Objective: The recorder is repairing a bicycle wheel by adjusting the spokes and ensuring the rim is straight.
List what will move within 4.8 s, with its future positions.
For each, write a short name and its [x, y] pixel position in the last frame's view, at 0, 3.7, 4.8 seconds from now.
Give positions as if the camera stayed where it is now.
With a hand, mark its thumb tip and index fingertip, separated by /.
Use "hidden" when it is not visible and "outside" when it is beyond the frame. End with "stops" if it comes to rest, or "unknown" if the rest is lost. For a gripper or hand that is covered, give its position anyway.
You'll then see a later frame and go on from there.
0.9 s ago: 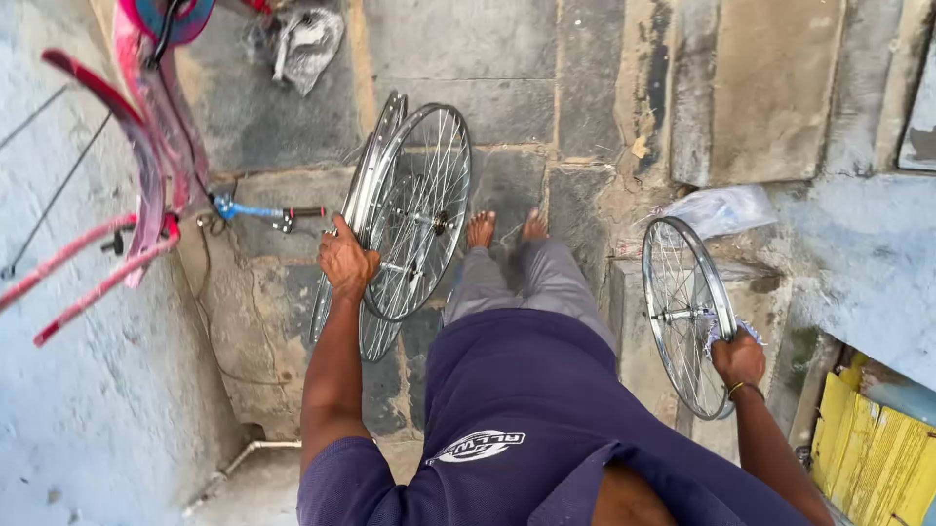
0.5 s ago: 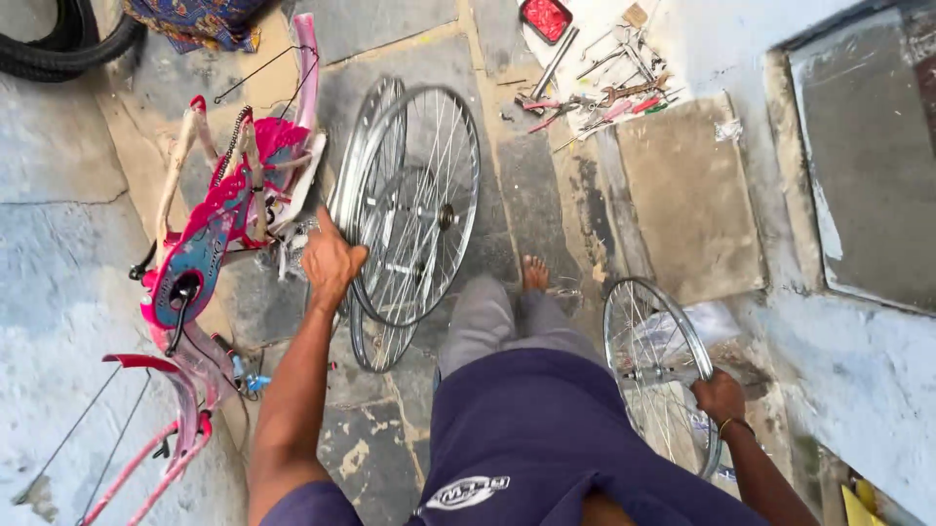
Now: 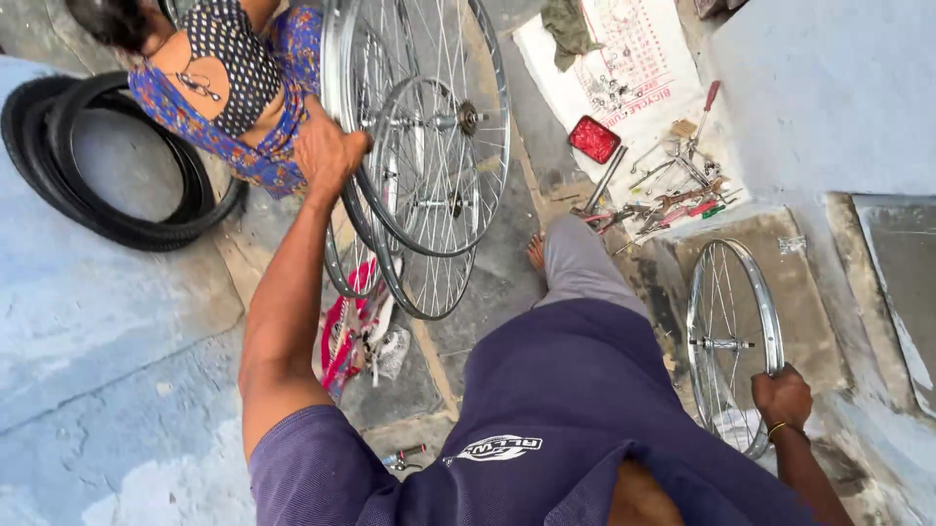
bunch of silver spoked bicycle wheels: [414, 146] outside outside
single silver spoked bicycle wheel: [733, 346] hidden outside
left hand: [358, 142]/[314, 109] outside outside

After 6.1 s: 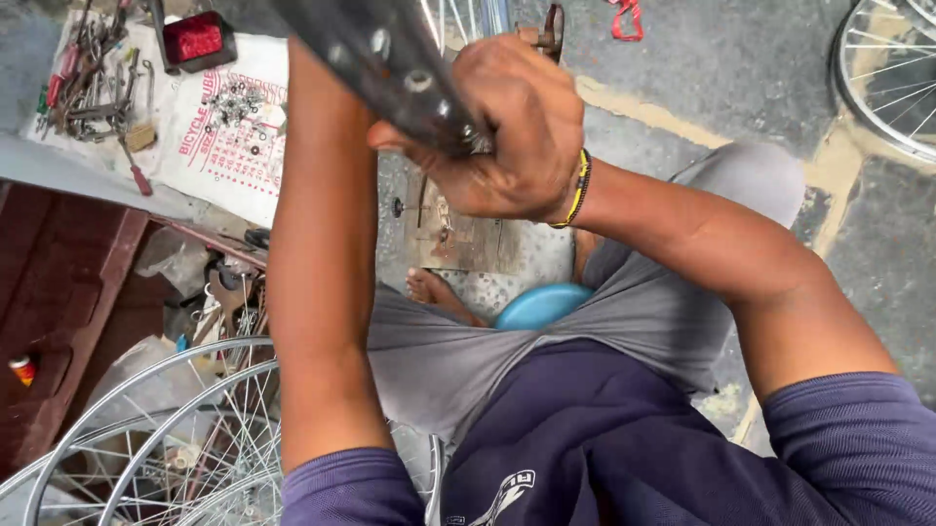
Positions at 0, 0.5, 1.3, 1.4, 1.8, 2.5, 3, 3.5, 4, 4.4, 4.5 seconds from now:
single silver spoked bicycle wheel: [417, 58] outside [392, 119] [404, 125] [415, 63] [403, 74] [395, 89] [392, 86] [392, 93] [402, 100] [402, 100]
round blue plastic stool: [541, 308] [536, 304] [555, 333] stops
rusty truing stand screw knob: [554, 32] [554, 32] [554, 32] [554, 32] [554, 32] [554, 32] [554, 32] [547, 52] [547, 58] stops
left hand: [456, 27]/[460, 23] [388, 88]/[396, 62] [421, 82]/[411, 76] [430, 81]/[428, 73] [422, 96]/[424, 92] [429, 83]/[430, 46] [426, 84]/[418, 35] [426, 88]/[423, 46] [426, 87]/[414, 48] [415, 93]/[415, 73] [420, 92]/[419, 75]
right hand: [390, 141]/[462, 105] [504, 315]/[505, 285] [529, 235]/[527, 214] [560, 152]/[560, 129] [588, 37]/[596, 22] [603, 35]/[604, 12] [574, 34]/[572, 13] [553, 49]/[550, 44] [552, 68]/[548, 46] [565, 29]/[555, 67] [570, 20]/[557, 60]

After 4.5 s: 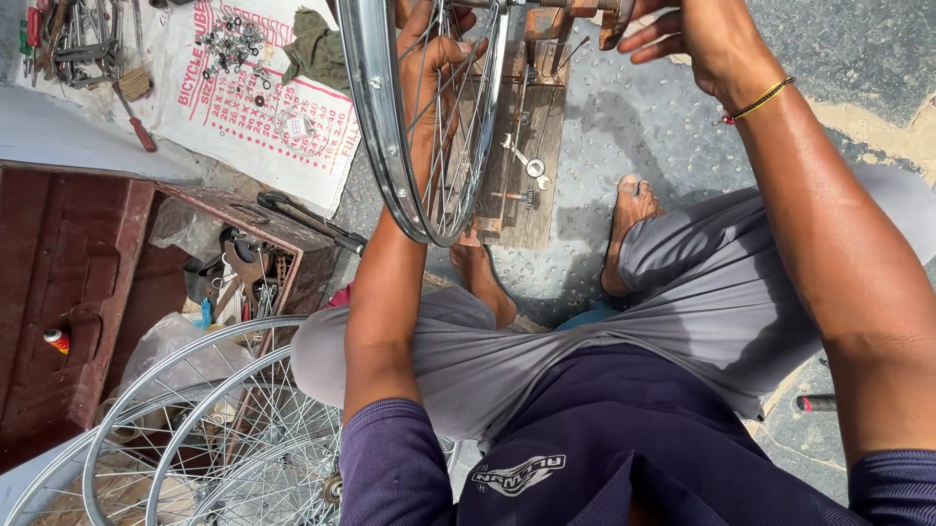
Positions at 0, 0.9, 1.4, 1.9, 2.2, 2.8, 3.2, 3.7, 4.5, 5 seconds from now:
single silver spoked bicycle wheel: [427, 80] [430, 87] [440, 59] outside stops
rusty truing stand screw knob: [617, 20] [620, 21] [619, 14] [597, 12] [598, 11] [615, 7] [612, 11] [611, 5] [623, 17] [616, 14]
left hand: [447, 48]/[446, 23] [460, 47]/outside [345, 13]/outside outside outside outside outside outside outside outside
right hand: outside/[629, 15] outside/[618, 16] outside outside [565, 19]/outside outside/[601, 2] outside/[619, 3] [563, 48]/outside outside outside/[610, 2]

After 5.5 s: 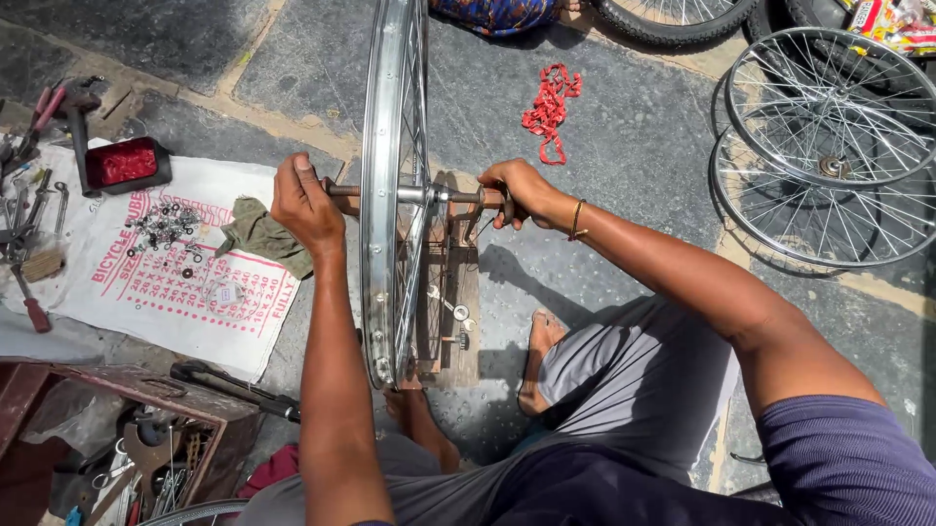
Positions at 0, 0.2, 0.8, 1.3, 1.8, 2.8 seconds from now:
right hand: [486, 183]/[490, 203] [486, 197]/[494, 178] [487, 182]/[495, 184] [486, 181]/[494, 187] [476, 201]/[488, 191] [473, 200]/[485, 185]

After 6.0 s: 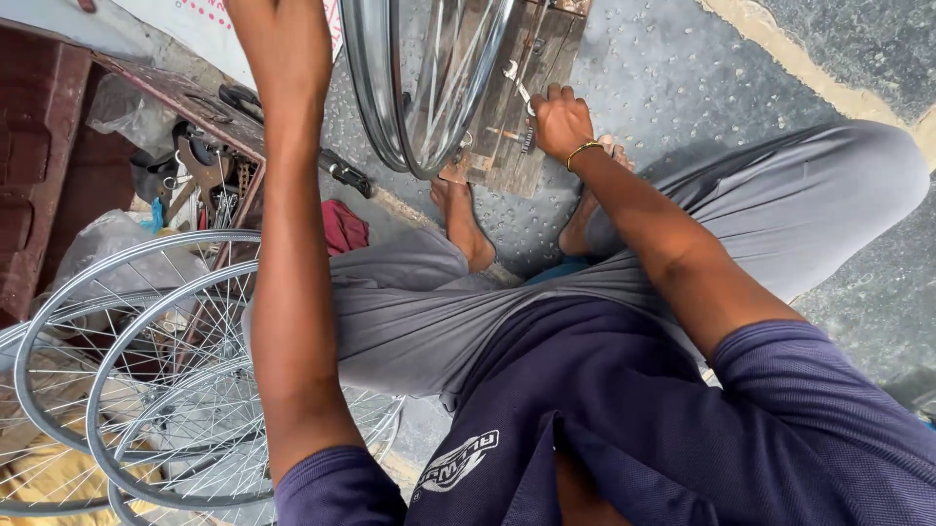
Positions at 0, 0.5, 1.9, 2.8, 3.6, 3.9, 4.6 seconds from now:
single silver spoked bicycle wheel: [424, 66] [455, 72] [439, 81] [433, 79] [447, 70] [445, 47] outside
round metal spoke key: hidden hidden hidden hidden hidden [468, 127] [430, 12]
left hand: outside [383, 187]/[378, 170] [414, 185]/[398, 167] [465, 170]/[431, 147] [394, 181]/[360, 151] [406, 175]/[407, 165] [437, 95]/[364, 25]
right hand: [534, 125]/[538, 111] [519, 107]/[552, 121] [495, 122]/[537, 143] [492, 119]/[534, 138] [493, 119]/[539, 138] [474, 149]/[482, 113] [440, 64]/outside

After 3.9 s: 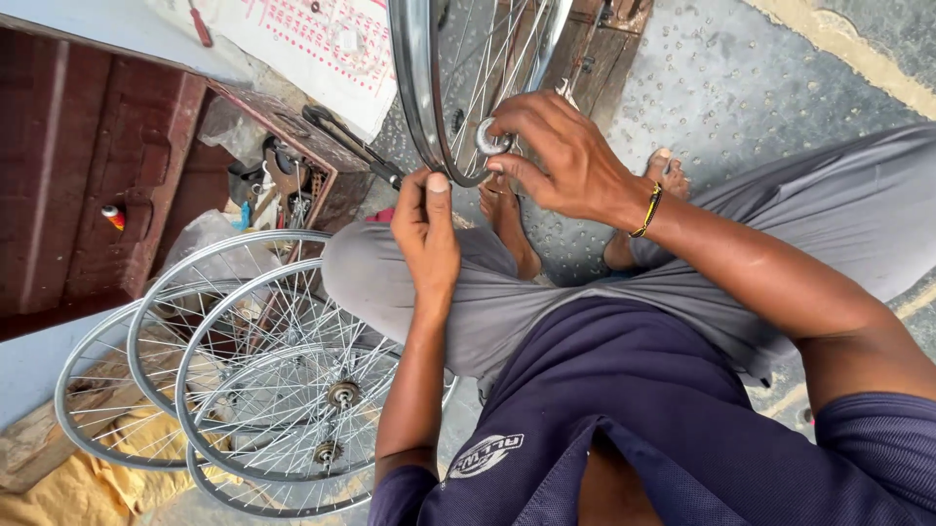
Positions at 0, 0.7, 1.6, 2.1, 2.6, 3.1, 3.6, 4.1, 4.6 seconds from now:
single silver spoked bicycle wheel: [472, 66] outside outside outside outside outside outside outside outside
round metal spoke key: [493, 137] [440, 36] [434, 62] [434, 73] [418, 64] [420, 68] [421, 74] [464, 55] [417, 58]
left hand: [434, 179]/[437, 171] [451, 106]/[392, 48] [437, 114]/[392, 63] [435, 113]/[402, 62] [420, 112]/[385, 76] [427, 128]/[373, 77] [423, 129]/[386, 84] [427, 120]/[362, 60] [421, 114]/[387, 63]
right hand: [496, 157]/[505, 124] [446, 78]/[397, 1] [436, 73]/[438, 50] [428, 85]/[446, 59] [417, 94]/[433, 63] [450, 105]/[414, 30] [424, 104]/[431, 66] [452, 85]/[477, 43] [440, 89]/[434, 53]

